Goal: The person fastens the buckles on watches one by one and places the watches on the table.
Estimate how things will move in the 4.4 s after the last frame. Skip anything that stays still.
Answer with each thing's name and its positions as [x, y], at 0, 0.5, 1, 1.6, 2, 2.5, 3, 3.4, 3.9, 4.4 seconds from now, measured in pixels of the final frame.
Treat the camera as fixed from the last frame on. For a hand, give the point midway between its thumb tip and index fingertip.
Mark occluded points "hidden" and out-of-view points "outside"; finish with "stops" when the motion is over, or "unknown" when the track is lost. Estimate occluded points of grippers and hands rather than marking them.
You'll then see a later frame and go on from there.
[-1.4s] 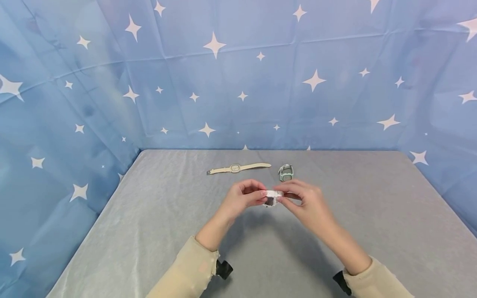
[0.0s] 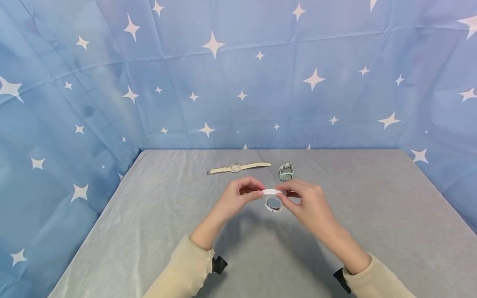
white wristwatch: [274, 200] [272, 201] [270, 199] [274, 203] [267, 202] [272, 203] [277, 201] [272, 195] [269, 187] [270, 183]
left hand: [271, 191] [275, 191] [272, 189] [277, 191] [275, 190] [275, 191] [284, 195] [277, 195] [271, 183] [272, 177]
right hand: [282, 193] [281, 191] [282, 194] [284, 193] [282, 194] [285, 194] [287, 193] [284, 189] [282, 187] [283, 182]

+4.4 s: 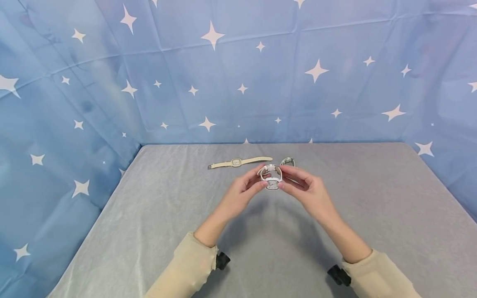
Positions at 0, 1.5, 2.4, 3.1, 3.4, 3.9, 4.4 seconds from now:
white wristwatch: [271, 178] [269, 167] [265, 177] [263, 181] stops
left hand: [273, 173] [270, 162] [270, 173] [267, 181] [264, 183] [252, 176] [240, 166]
right hand: [285, 177] [281, 164] [276, 177] [277, 181] [276, 182] [277, 179] [272, 160]

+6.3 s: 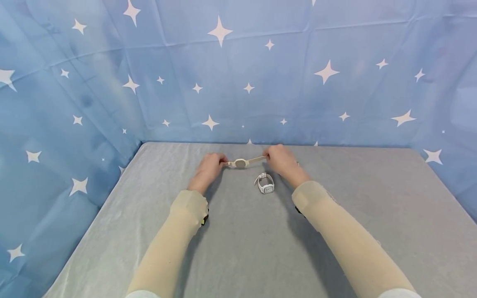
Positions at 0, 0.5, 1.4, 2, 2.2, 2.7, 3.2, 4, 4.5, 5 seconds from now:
cream wristwatch: [240, 164] [244, 158] [256, 157] [263, 168] [266, 170] [270, 174] [273, 178] [275, 178] [274, 189] [275, 193]
left hand: [232, 163] [236, 160] [245, 158] [251, 167] [254, 170] [253, 175] [258, 176] [261, 173] [265, 174] [268, 177]
right hand: [271, 156] [277, 153] [293, 156] [302, 167] [307, 169] [314, 173] [315, 172] [314, 172] [307, 175] [300, 174]

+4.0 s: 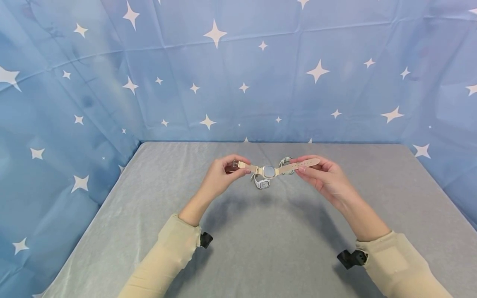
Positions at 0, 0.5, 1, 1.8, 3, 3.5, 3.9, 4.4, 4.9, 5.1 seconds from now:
cream wristwatch: [269, 171] [268, 182] [269, 186] [269, 190] [268, 191] [268, 192] [266, 193] [268, 194] stops
left hand: [256, 168] [259, 168] [262, 171] [264, 167] [271, 177] [272, 180] [273, 181] [276, 179] [273, 174] [274, 175]
right hand: [305, 165] [299, 168] [292, 167] [286, 172] [279, 184] [278, 184] [277, 184] [277, 183] [279, 179] [280, 181]

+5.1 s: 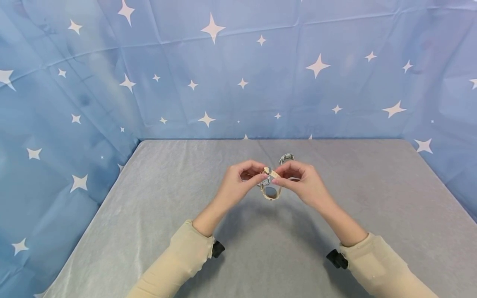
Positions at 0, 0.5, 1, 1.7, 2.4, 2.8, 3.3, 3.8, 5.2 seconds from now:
left hand: [273, 173] [275, 180] [274, 177] [275, 181] [274, 178] [268, 175] [259, 168] [257, 165] [277, 181]
right hand: [279, 179] [277, 181] [279, 181] [276, 181] [274, 181] [272, 182] [273, 183] [273, 183] [282, 170]

